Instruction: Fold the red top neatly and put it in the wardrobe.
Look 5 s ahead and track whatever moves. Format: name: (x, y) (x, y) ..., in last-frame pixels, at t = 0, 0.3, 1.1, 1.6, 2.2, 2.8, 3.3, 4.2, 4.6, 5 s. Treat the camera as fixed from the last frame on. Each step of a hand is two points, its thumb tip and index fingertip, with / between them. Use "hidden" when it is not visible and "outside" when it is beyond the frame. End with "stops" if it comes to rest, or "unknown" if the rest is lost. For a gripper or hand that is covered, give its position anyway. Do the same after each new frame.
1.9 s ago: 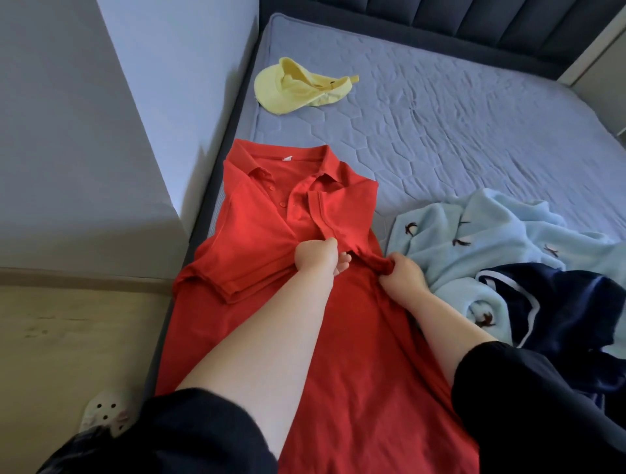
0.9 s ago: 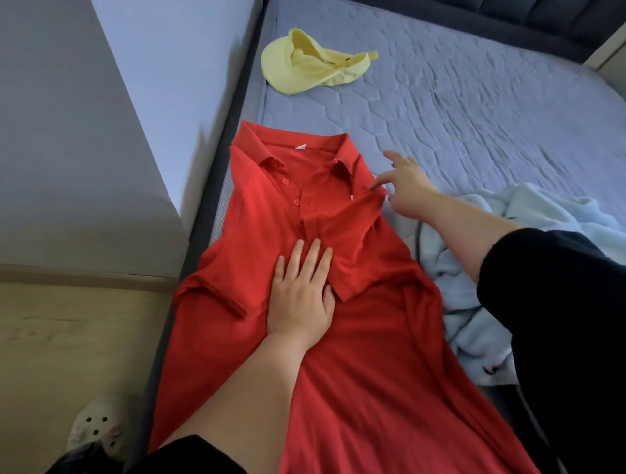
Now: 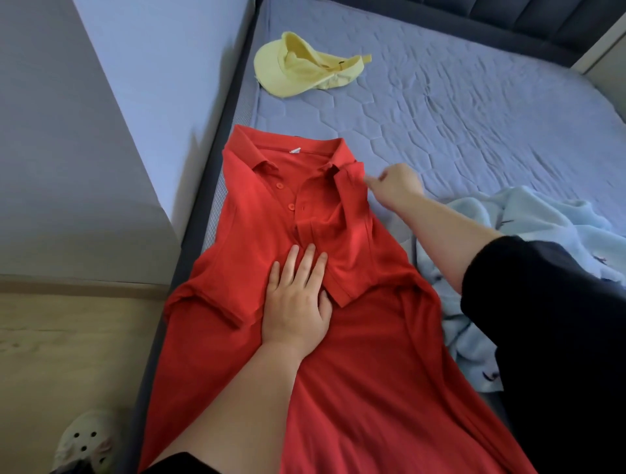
red polo shirt: (318, 308) (319, 310) (321, 310) (328, 328) (325, 374) (333, 383) (336, 399) (337, 422) (337, 437) (330, 422)
left hand: (322, 292)/(321, 256) (318, 295)/(315, 256) (313, 238)/(312, 232) (344, 269)/(350, 269) (351, 397)/(359, 353) (255, 462)/(243, 398) outside/(295, 422) outside outside (224, 443)/(237, 397)
right hand: (364, 174)/(378, 194) (367, 228)/(378, 236) (416, 229)/(410, 224) (403, 289)/(414, 262) (470, 369)/(476, 371) (417, 423)/(420, 378) outside/(396, 414) outside outside (407, 426)/(402, 388)

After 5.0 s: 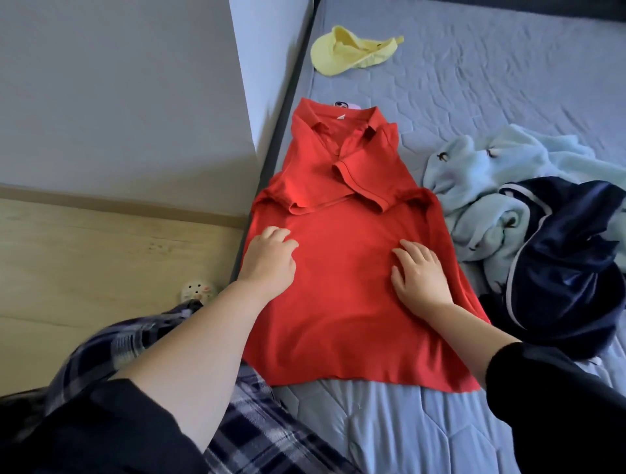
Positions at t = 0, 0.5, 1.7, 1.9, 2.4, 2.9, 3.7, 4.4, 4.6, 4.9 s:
red polo shirt: (347, 259) (347, 246) (358, 282) (368, 283) (363, 289) (360, 291) (358, 286) (361, 283) (359, 281) (355, 279)
left hand: (288, 255)/(294, 239) (296, 171)/(303, 159) (293, 214)/(295, 224) (319, 196)/(313, 212) (312, 210)/(310, 212) (304, 202)/(298, 196) (311, 202)/(302, 189) (325, 198)/(322, 169) (319, 210)/(312, 174) (304, 212)/(296, 196)
right hand: (395, 266)/(398, 252) (380, 175)/(389, 160) (430, 222)/(413, 205) (404, 190)/(401, 194) (401, 231)/(401, 221) (408, 195)/(406, 203) (399, 205)/(400, 213) (381, 201)/(388, 176) (381, 213)/(379, 183) (390, 212)/(387, 202)

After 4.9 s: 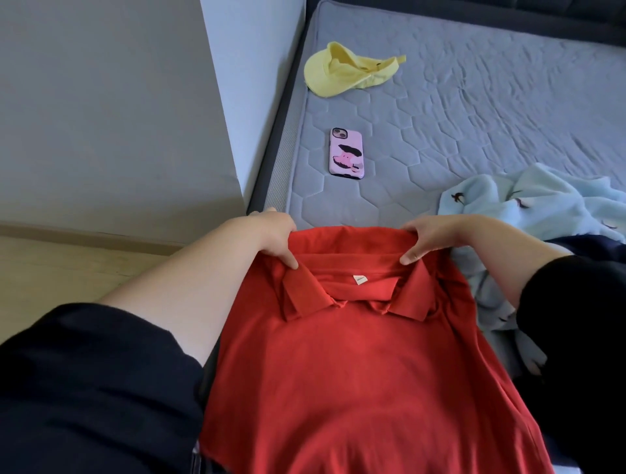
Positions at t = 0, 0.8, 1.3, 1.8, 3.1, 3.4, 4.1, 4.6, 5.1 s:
red polo shirt: (362, 352) (358, 313) (356, 351) (353, 352) (347, 341) (341, 340) (383, 345) (319, 347) (332, 344)
left hand: (298, 267)/(288, 245) (270, 222)/(268, 214) (256, 380)/(270, 376) (324, 350)/(302, 354) (321, 335)/(317, 295) (341, 337)/(337, 294) (399, 362)/(407, 341) (296, 281)/(297, 296) (292, 337)/(297, 327)
right hand: (402, 266)/(397, 252) (417, 222)/(419, 213) (440, 396)/(418, 369) (415, 410)/(406, 369) (395, 311)/(403, 285) (447, 317)/(472, 328) (446, 291)/(453, 300) (360, 301)/(357, 306) (380, 311)/(386, 285)

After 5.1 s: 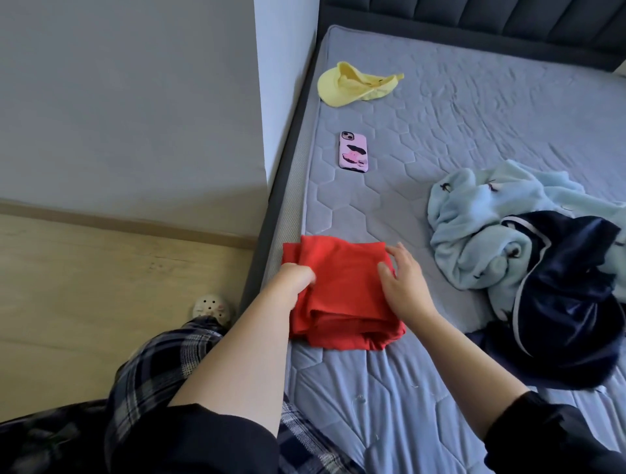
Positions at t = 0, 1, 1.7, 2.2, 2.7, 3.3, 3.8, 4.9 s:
red polo shirt: (342, 291) (335, 295) (332, 298) (333, 299) (339, 268) outside outside hidden
left hand: (312, 284)/(314, 281) (283, 250)/(284, 255) (337, 281)/(330, 254) (326, 283)/(319, 259) (312, 259)/(307, 240) outside unknown
right hand: (380, 264)/(385, 247) (354, 276)/(368, 245) (361, 256)/(372, 237) (353, 297)/(361, 296) (347, 266)/(348, 255) (6, 224)/outside outside unknown

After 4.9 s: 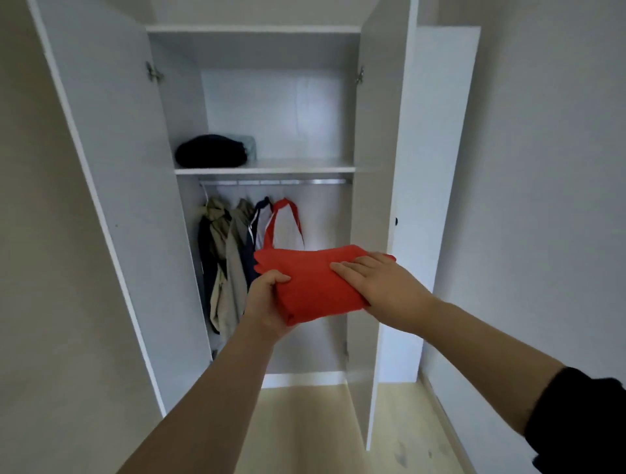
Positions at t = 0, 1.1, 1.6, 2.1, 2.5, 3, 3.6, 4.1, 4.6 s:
red polo shirt: (318, 281) (253, 136) (267, 153) (275, 152) (277, 151) (269, 151) (270, 145) (260, 147) hidden
left hand: (293, 282)/(303, 264) (244, 134)/(249, 132) (265, 157)/(266, 150) (274, 166)/(274, 154) (272, 161)/(272, 149) (265, 163)/(262, 154) (273, 157)/(271, 148) (307, 173)/(310, 162) (425, 228)/(443, 211)
right hand: (354, 290)/(330, 258) (279, 146)/(270, 130) (280, 163)/(274, 156) (281, 165)/(278, 155) (282, 162)/(278, 153) (275, 158)/(269, 153) (284, 156)/(281, 146) (323, 177)/(326, 165) (463, 248)/(479, 228)

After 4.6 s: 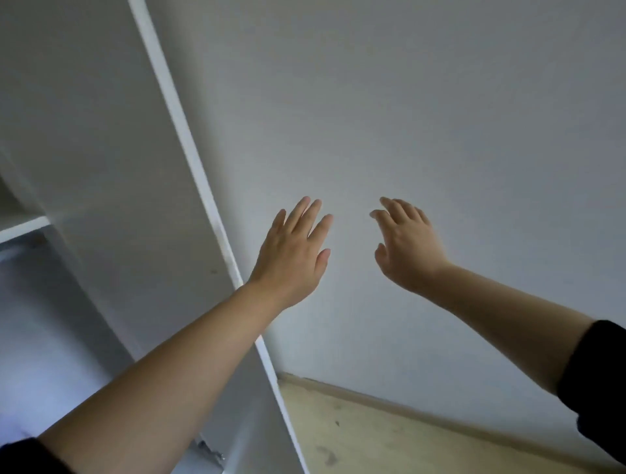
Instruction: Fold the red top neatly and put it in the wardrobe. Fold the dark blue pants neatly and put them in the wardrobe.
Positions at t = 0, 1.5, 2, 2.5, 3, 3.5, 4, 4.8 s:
left hand: (326, 246)/(324, 212) outside outside outside outside outside outside outside
right hand: (383, 243)/(375, 211) outside outside outside outside outside outside outside

